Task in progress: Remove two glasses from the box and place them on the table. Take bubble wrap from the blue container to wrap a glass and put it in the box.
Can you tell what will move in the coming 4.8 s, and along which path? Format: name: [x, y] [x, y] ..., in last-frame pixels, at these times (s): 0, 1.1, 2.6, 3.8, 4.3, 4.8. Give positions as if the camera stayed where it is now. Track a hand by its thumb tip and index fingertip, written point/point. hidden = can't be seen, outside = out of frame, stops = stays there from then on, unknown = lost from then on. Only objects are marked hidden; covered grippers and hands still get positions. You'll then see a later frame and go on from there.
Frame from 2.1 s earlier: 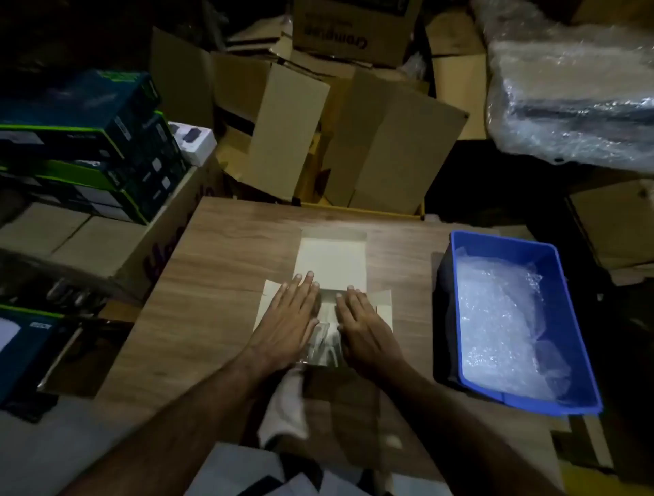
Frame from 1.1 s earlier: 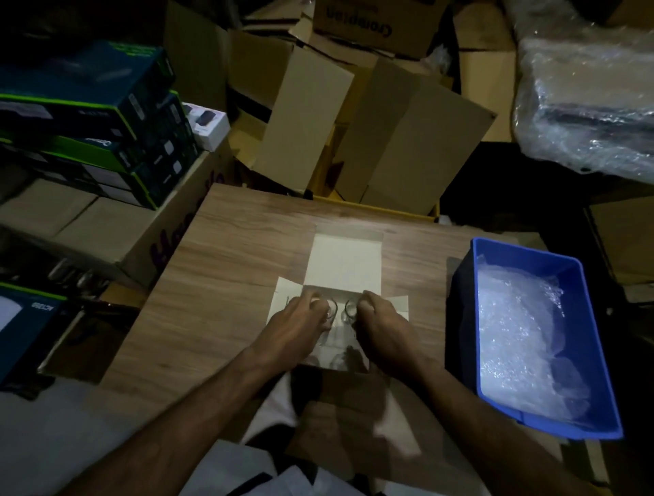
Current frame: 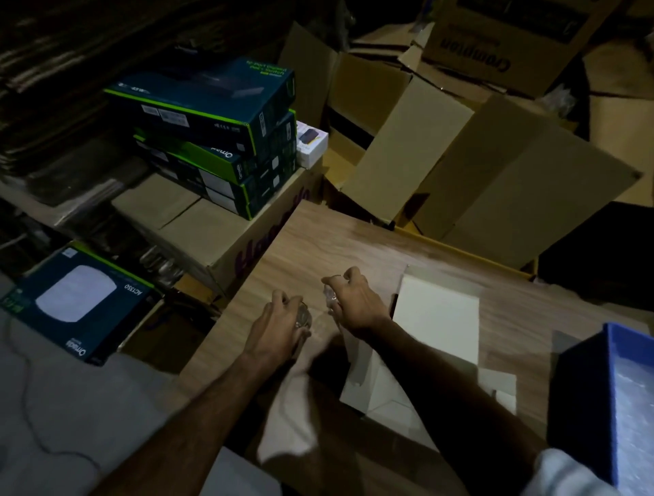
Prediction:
bubble wrap sheet: [636, 430] [636, 430] [636, 430] outside outside outside
left hand: [308, 329]/[302, 300] [452, 337]/[448, 289] [631, 452]/outside outside outside outside
right hand: [331, 302]/[326, 277] [481, 350]/[500, 313] outside outside outside outside

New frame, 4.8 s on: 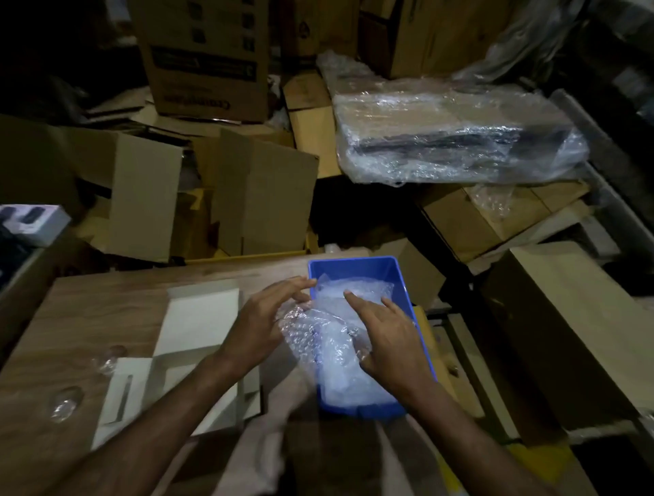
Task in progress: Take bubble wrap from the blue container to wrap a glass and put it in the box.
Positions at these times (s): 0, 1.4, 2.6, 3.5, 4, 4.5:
bubble wrap sheet: [320, 334] [183, 406] [152, 369] [167, 393] [189, 395] [193, 401]
left hand: [308, 311]/[311, 298] [116, 366]/[94, 341] [140, 365]/[148, 347] [140, 371]/[145, 374] [173, 390]/[172, 373] [179, 408]/[179, 389]
right hand: [357, 342]/[351, 292] [228, 359]/[232, 317] [221, 313]/[190, 336] [183, 364]/[188, 367] [214, 392]/[209, 373] [210, 399]/[210, 392]

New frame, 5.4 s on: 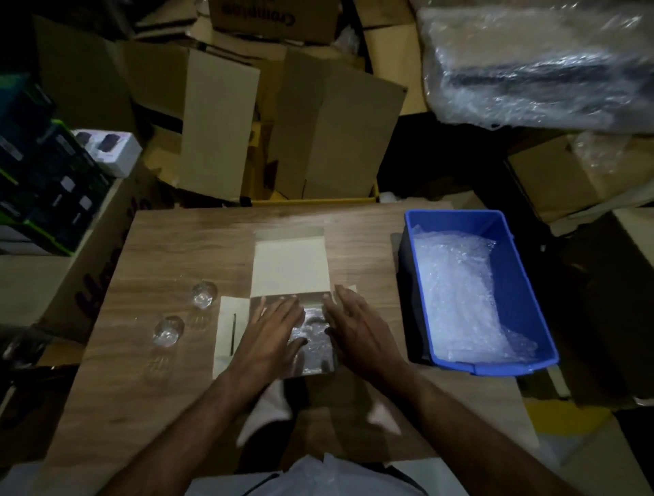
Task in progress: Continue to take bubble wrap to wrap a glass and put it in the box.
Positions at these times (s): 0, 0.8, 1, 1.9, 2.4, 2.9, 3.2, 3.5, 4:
bubble wrap sheet: [312, 335] [292, 348] stops
bubble wrap sheet: [462, 297] [452, 293] [453, 295] [436, 281] [325, 302] [295, 328] [293, 339] [284, 318] [274, 320]
left hand: [303, 339]/[301, 308] [433, 307]/[431, 274] [436, 305]/[435, 270] [430, 276]/[422, 267] [289, 248]/[287, 256] [257, 311]/[247, 277] [256, 341]/[249, 328] [218, 307]/[231, 315] [225, 325]/[199, 307]
right hand: [329, 333]/[329, 298] [471, 347]/[461, 336] [475, 321]/[462, 314] [501, 296]/[482, 267] [364, 297]/[373, 270] [336, 335]/[333, 295] [325, 333]/[323, 308] [323, 292]/[323, 296] [310, 326]/[321, 287]

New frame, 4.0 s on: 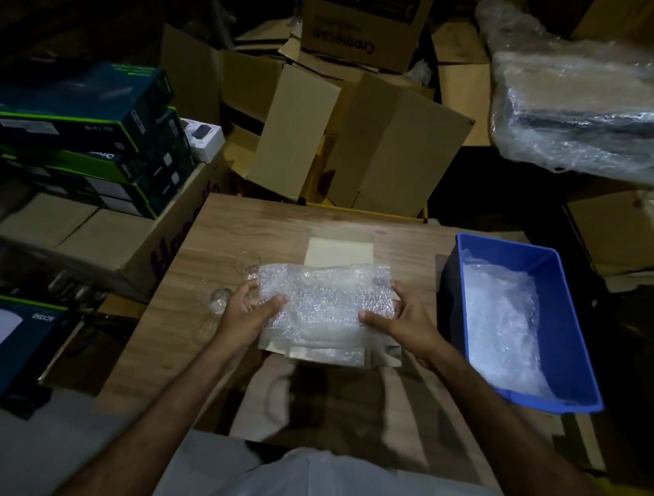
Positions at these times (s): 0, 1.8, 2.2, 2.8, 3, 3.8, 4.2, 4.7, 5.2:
bubble wrap sheet: [325, 305] [331, 330] [332, 329] [336, 333] stops
bubble wrap sheet: [503, 325] [503, 325] [503, 325] [503, 325] [503, 325] [501, 318] [515, 319] [528, 316] [444, 294]
left hand: [287, 297]/[263, 279] [339, 323]/[340, 305] [318, 329]/[323, 303] [417, 309]/[418, 286] [476, 317]/[472, 295] [472, 319]/[481, 284] [486, 323]/[499, 286] [510, 294]/[530, 285] [391, 260]/[400, 278]

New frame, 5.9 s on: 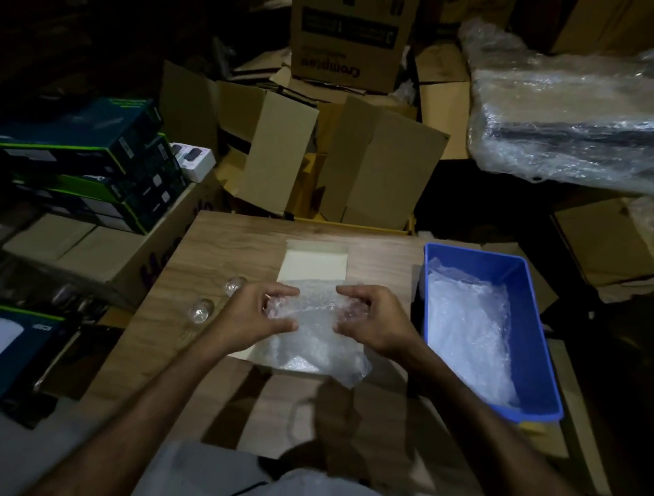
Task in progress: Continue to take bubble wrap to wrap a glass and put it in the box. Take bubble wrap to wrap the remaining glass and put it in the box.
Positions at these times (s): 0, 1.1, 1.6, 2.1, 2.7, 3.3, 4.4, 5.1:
bubble wrap sheet: [315, 327] [286, 300] [285, 313] [284, 318] [275, 309] [271, 322] [237, 280] [232, 263]
left hand: [300, 328]/[303, 292] [275, 316]/[267, 264] [262, 281]/[257, 302] [260, 330]/[259, 291] [262, 325]/[260, 291] [254, 312]/[256, 307] [207, 285]/[202, 272] [228, 285]/[231, 259]
right hand: [334, 330]/[338, 289] [299, 326]/[313, 272] [310, 277]/[305, 286] [296, 315]/[316, 279] [282, 311]/[301, 294] [281, 317]/[288, 315] [252, 285]/[242, 278] [244, 265]/[236, 258]

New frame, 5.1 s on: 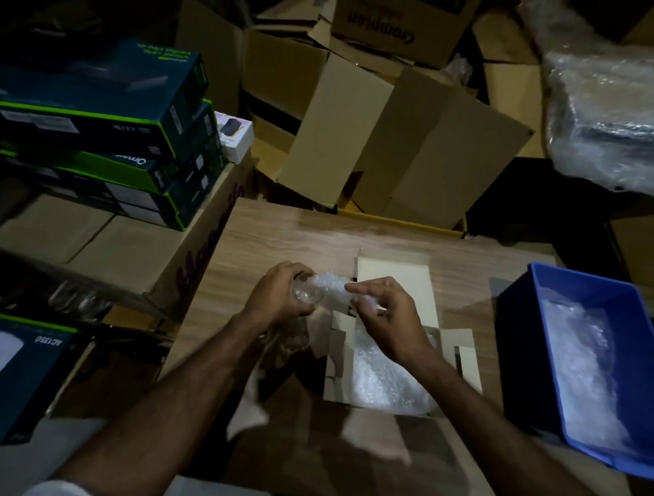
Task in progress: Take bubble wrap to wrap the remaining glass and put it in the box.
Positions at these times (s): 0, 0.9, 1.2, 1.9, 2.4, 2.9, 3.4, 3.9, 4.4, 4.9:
clear drinking glass: [306, 291] [415, 328] [421, 338] [408, 379] [406, 378] [413, 371] [419, 365] [419, 365] [419, 365] hidden
bubble wrap sheet: [337, 291] [425, 328] [432, 342] [409, 381] [406, 381] [412, 374] [419, 366] [419, 366] [419, 366] hidden
bubble wrap sheet: [585, 370] [585, 370] [585, 370] [585, 370] [585, 370] [585, 370] [585, 370] [584, 362] [626, 376] outside
left hand: [316, 311]/[313, 276] [442, 358]/[435, 307] [449, 373]/[426, 315] [375, 368]/[371, 322] [371, 366]/[365, 321] [470, 356]/[467, 312] [577, 382]/[559, 341] [569, 371]/[573, 332] [578, 398]/[592, 338] outside
right hand: [356, 296]/[347, 286] [437, 333]/[429, 327] [456, 358]/[436, 340] [425, 363]/[420, 360] [420, 377]/[411, 342] [512, 365]/[513, 326] [570, 422]/[576, 372] [578, 393]/[560, 384] [634, 389]/[617, 373] [630, 410]/outside

